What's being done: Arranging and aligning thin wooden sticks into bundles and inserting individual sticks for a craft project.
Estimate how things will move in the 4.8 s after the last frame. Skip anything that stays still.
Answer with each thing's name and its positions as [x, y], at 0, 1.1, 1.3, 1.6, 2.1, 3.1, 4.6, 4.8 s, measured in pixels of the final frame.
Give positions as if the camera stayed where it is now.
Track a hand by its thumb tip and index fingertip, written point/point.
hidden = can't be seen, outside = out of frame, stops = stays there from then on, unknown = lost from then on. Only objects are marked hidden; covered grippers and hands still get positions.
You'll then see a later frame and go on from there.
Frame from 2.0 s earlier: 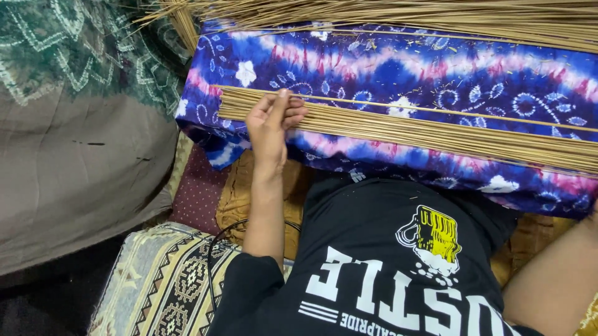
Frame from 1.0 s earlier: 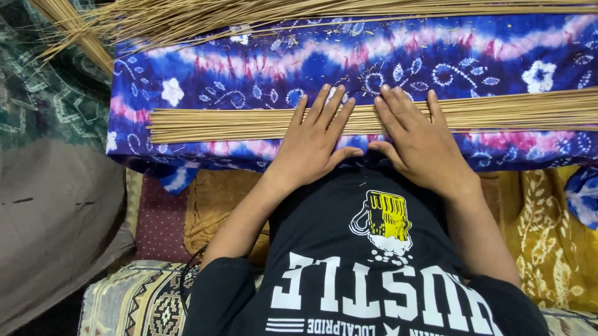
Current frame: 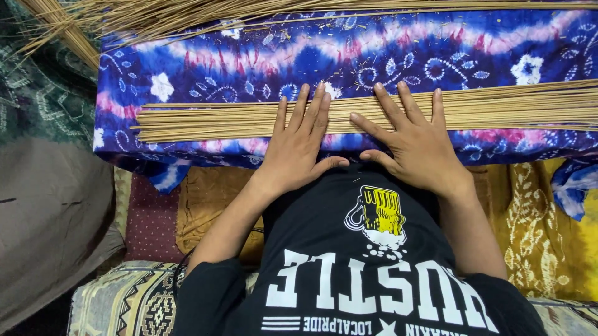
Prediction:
aligned bundle of thin wooden sticks: [372, 115] [376, 110] [382, 112] [390, 110] stops
left hand: [350, 162]/[332, 96] [352, 170]/[334, 124] [350, 168]/[340, 107] [344, 126]/[338, 66] [330, 13]/outside outside outside outside
right hand: [362, 156]/[351, 113] [353, 166]/[338, 121] [358, 168]/[346, 114] [374, 136]/[372, 71] [403, 2]/outside outside unknown

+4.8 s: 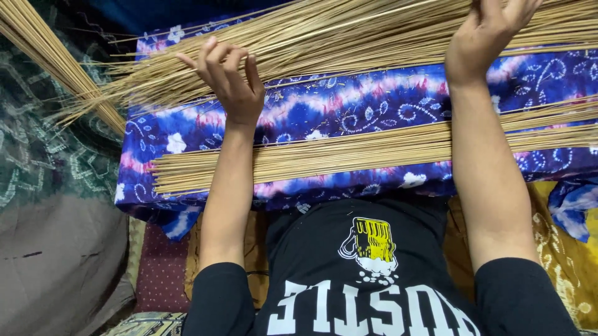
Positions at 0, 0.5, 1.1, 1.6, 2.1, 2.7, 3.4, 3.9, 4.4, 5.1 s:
single thin wooden stick: hidden hidden hidden [199, 102] [201, 99] [186, 95] [176, 96] [348, 17] [398, 31] [471, 73]
left hand: [249, 53]/[245, 51] [236, 58]/[245, 54] [286, 65]/[288, 66] [291, 66]/[290, 64] [297, 66]/[297, 63] [305, 70]/[314, 70] [335, 98]/[337, 95] [332, 90]/[345, 79] [330, 88]/[334, 84] [332, 139]/[337, 134]
right hand: [481, 5]/outside [434, 28]/[402, 8] [410, 33]/[382, 33] [393, 28]/[398, 29] [398, 28]/[397, 28] [367, 74]/[371, 76] [359, 88]/[358, 95] [403, 56]/[402, 60] [383, 61]/[386, 51] [377, 113]/[390, 104]

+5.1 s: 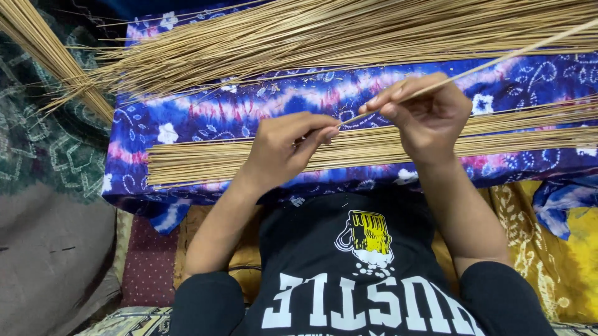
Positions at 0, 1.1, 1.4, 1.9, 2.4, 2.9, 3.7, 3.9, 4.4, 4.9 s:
single thin wooden stick: [477, 69] [461, 154] [458, 155] [457, 148] [458, 147] [460, 145] [460, 149] stops
left hand: [334, 133]/[339, 127] [342, 166]/[341, 164] [342, 164]/[342, 163] [334, 159]/[340, 157] [334, 155]/[336, 153] [333, 154]/[335, 154] [335, 154]/[337, 154] [332, 156]/[335, 158] [331, 159]/[328, 162] [331, 159]/[329, 163]
right hand: [380, 107]/[394, 98] [358, 166]/[364, 164] [357, 164]/[364, 164] [354, 157]/[361, 155] [356, 155]/[358, 150] [353, 152]/[353, 150] [355, 155]/[357, 151] [354, 155]/[355, 153] [350, 157]/[352, 157] [348, 159]/[350, 158]

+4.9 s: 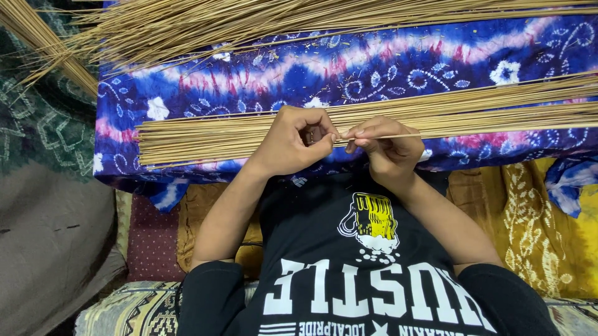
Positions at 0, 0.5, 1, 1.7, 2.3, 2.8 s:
single thin wooden stick: [484, 131] [484, 136] [482, 146] [453, 141] [432, 150] [411, 164]
left hand: [335, 138]/[333, 143] [339, 140]/[339, 139] [330, 134]/[335, 132] [335, 131]/[332, 131] [316, 139]/[318, 133] [326, 134]/[328, 126]
right hand: [355, 138]/[357, 137] [355, 138]/[356, 136] [351, 134]/[353, 132] [353, 134]/[356, 132] [351, 138]/[351, 134] [337, 144]/[339, 139]

